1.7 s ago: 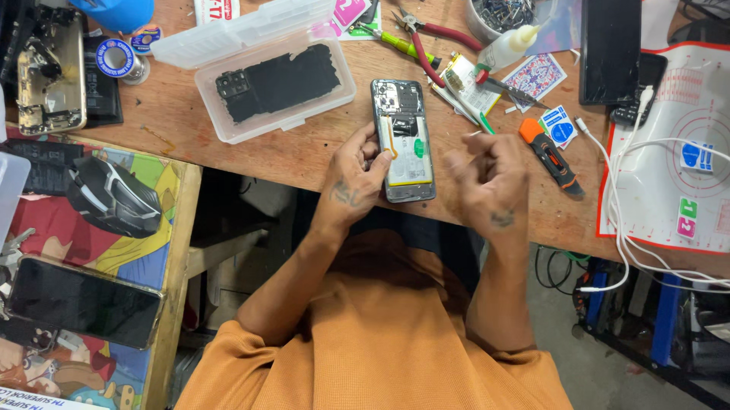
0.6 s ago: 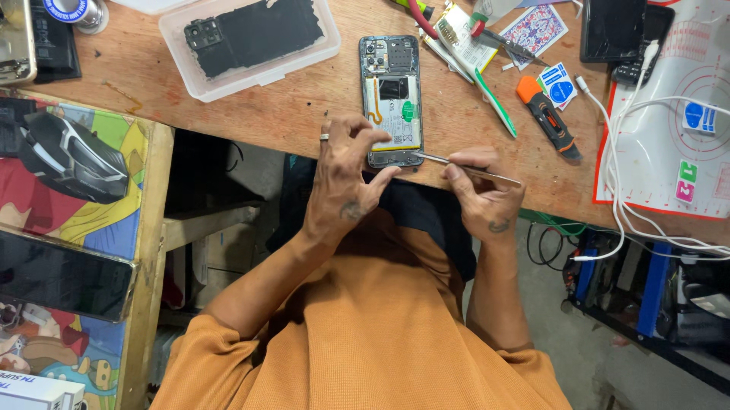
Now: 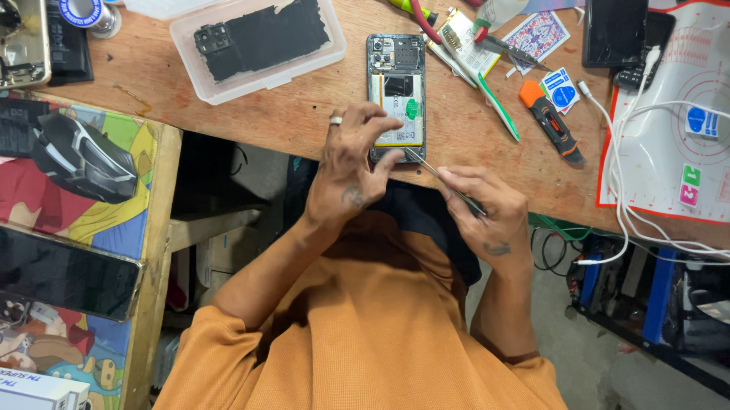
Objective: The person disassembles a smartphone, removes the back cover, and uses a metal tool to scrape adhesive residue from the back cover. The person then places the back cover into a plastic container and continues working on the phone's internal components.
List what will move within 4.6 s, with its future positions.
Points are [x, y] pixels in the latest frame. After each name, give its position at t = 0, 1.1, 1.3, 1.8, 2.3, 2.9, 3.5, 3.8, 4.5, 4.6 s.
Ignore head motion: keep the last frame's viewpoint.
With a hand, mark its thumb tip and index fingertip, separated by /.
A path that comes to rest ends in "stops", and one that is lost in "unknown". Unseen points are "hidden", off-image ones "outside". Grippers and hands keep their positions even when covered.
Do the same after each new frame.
opened smartphone with exposed battery: [397, 99] [389, 107] stops
metal tweezers: [447, 182] [458, 178] [457, 176] [455, 173] [453, 172] [459, 165] [455, 170] [454, 168] [455, 152] [453, 155]
left hand: [393, 156]/[395, 125] [417, 133]/[411, 94] [416, 130]/[409, 91] [412, 133]/[408, 94] [412, 133]/[409, 94] [414, 134]/[411, 95] [414, 134]/[413, 98] [415, 137]/[414, 100] [408, 141]/[414, 102] [402, 141]/[415, 103]
right hand: [446, 190]/[446, 175] [456, 181]/[459, 169] [454, 180]/[456, 168] [451, 174]/[453, 162] [450, 175]/[452, 162] [457, 167]/[461, 153] [452, 174]/[452, 158] [449, 170]/[451, 154] [451, 152]/[453, 141] [447, 158]/[450, 143]

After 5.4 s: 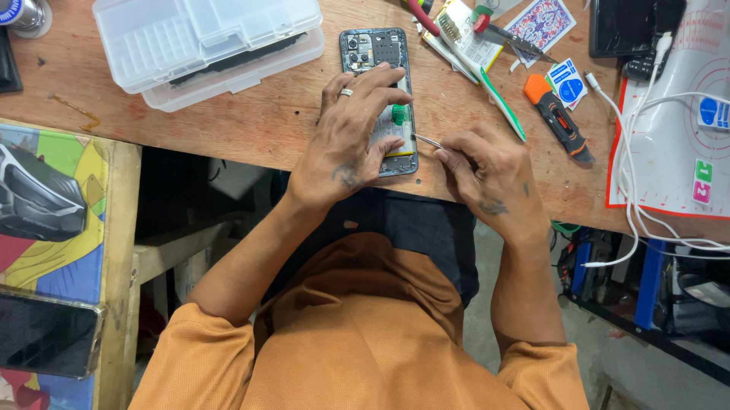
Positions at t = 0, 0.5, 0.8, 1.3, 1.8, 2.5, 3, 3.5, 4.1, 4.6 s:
metal tweezers: [452, 150] [453, 154] [452, 141] [452, 142] [453, 146] [465, 167] [498, 157] [442, 175] [437, 172] [435, 170]
left hand: [399, 146]/[406, 100] [401, 145]/[409, 101] [399, 144]/[411, 104] [401, 143]/[402, 114] [400, 140]/[400, 112] [427, 153]/[422, 153] [462, 140]/[458, 127] [407, 150]/[425, 109] [409, 150]/[411, 92] [410, 149]/[412, 93]
right hand: [440, 154]/[446, 147] [444, 152]/[446, 143] [440, 145]/[446, 137] [434, 143]/[439, 137] [440, 147]/[442, 139] [440, 154]/[442, 152] [488, 145]/[487, 120] [440, 173]/[439, 156] [434, 175]/[432, 154] [431, 174]/[428, 152]

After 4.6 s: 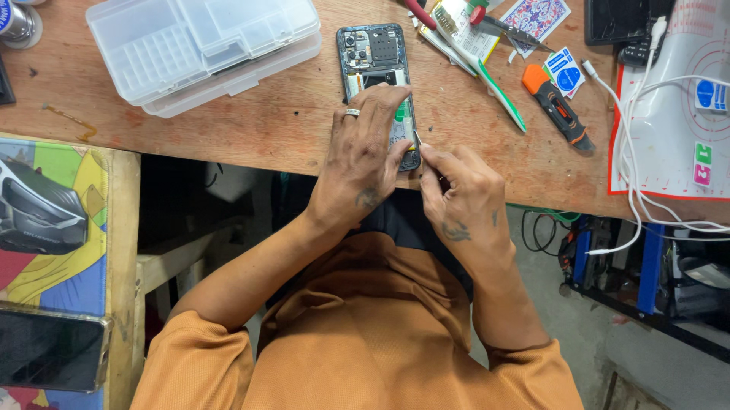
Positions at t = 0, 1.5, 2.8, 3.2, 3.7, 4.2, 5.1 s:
metal tweezers: [432, 164] [446, 149] [437, 159] [435, 157] [428, 140] [444, 145] [445, 140]
left hand: [406, 144]/[406, 87] [407, 127]/[407, 114] [401, 115]/[410, 95] [394, 121]/[411, 91] [399, 120]/[411, 87] [420, 131]/[409, 112] [409, 111]/[406, 103]
right hand: [428, 169]/[424, 146] [444, 150]/[445, 134] [432, 160]/[430, 142] [426, 156]/[425, 139] [425, 142]/[423, 126] [444, 147]/[444, 131] [444, 145]/[446, 125]

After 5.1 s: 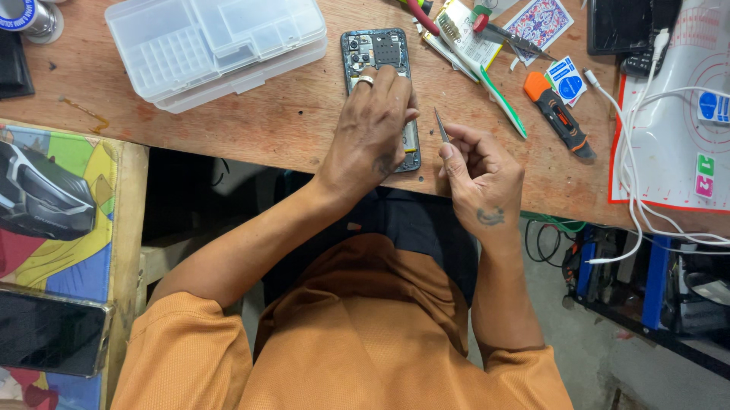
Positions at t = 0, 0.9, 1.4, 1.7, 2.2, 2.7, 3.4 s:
metal tweezers: [446, 142] [445, 139] [443, 138] [442, 138] [444, 137] [434, 147] [487, 127]
left hand: [411, 115]/[408, 106] [420, 119]/[416, 108] [419, 109]/[410, 106] [418, 112]/[410, 103] [410, 103]/[407, 99] [424, 81]/[403, 88] [428, 125]/[436, 113]
right hand: [444, 147]/[446, 128] [444, 145]/[446, 128] [441, 143]/[444, 127] [440, 143]/[445, 125] [443, 143]/[447, 125] [436, 150]/[437, 134] [482, 135]/[489, 112]

